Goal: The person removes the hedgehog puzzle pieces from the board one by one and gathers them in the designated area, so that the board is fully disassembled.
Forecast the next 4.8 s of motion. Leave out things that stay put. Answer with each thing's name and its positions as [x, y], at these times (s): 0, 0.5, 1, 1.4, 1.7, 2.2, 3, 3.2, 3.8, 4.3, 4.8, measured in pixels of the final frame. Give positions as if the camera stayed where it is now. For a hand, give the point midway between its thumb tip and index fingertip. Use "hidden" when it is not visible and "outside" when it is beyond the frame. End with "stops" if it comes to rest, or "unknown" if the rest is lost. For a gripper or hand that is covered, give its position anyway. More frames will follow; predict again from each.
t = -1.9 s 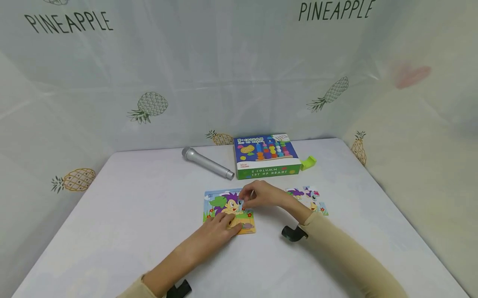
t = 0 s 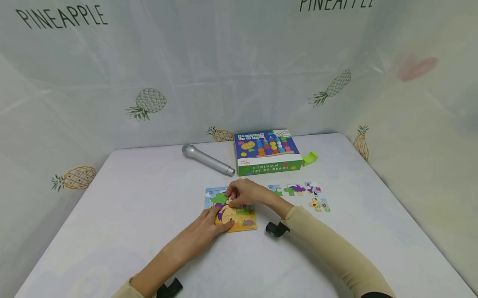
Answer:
puzzle piece with cream hedgehog torso: [230, 209] [231, 208] [231, 208] [234, 204] [248, 205] [285, 211] [299, 211] stops
left hand: [226, 231] [237, 236] [238, 236] [237, 236] [236, 237] [236, 237] [236, 238] [237, 238] [236, 238] [237, 239] [236, 245]
right hand: [229, 204] [229, 204] [228, 200] [232, 194] [249, 193] [285, 200] [298, 201] [299, 200] [292, 196] [262, 198] [228, 205]

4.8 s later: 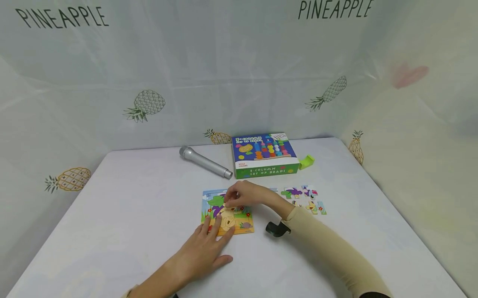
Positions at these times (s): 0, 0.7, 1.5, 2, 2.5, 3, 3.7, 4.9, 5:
puzzle piece with red flowers and purple spines: [211, 212] [212, 212] [212, 212] [212, 211] [213, 211] [215, 204] [251, 205] [278, 211] [278, 211]
right hand: [226, 207] [213, 210] [214, 209] [214, 207] [214, 206] [214, 198] [253, 199] [280, 206] [280, 206]

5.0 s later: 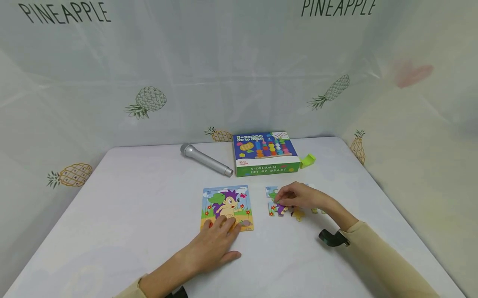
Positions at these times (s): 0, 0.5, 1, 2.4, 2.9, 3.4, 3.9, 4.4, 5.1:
corner puzzle piece with gray rock: [245, 223] [245, 223] [245, 223] [245, 223] [246, 222] [246, 222] [245, 221] [244, 217] [287, 216]
right hand: [281, 205] [280, 203] [268, 203] [239, 216] [240, 216] [241, 216] [240, 212] [243, 209] [290, 208]

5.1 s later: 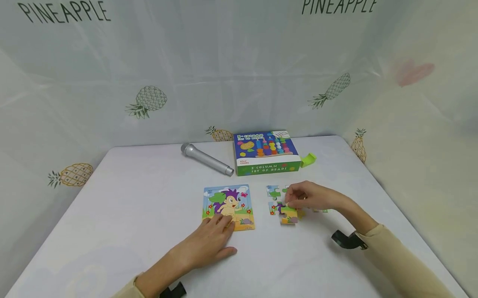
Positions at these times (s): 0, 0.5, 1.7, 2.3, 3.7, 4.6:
corner puzzle piece with gray rock: [288, 215] [323, 224] stops
right hand: [291, 207] [325, 216] [321, 213] [278, 212] [232, 222] [234, 217]

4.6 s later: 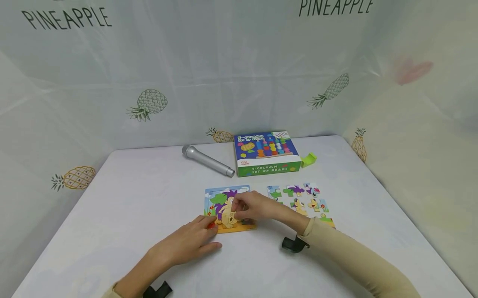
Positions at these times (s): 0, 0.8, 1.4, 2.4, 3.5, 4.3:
puzzle piece with hedgehog belly and feet: [229, 220] [271, 219] [301, 226] [304, 226] hidden [302, 221]
left hand: [218, 244] [219, 243] [219, 243] [220, 243] [214, 243] [204, 249]
right hand: [234, 217] [279, 215] [309, 223] [310, 223] [236, 219] [212, 224]

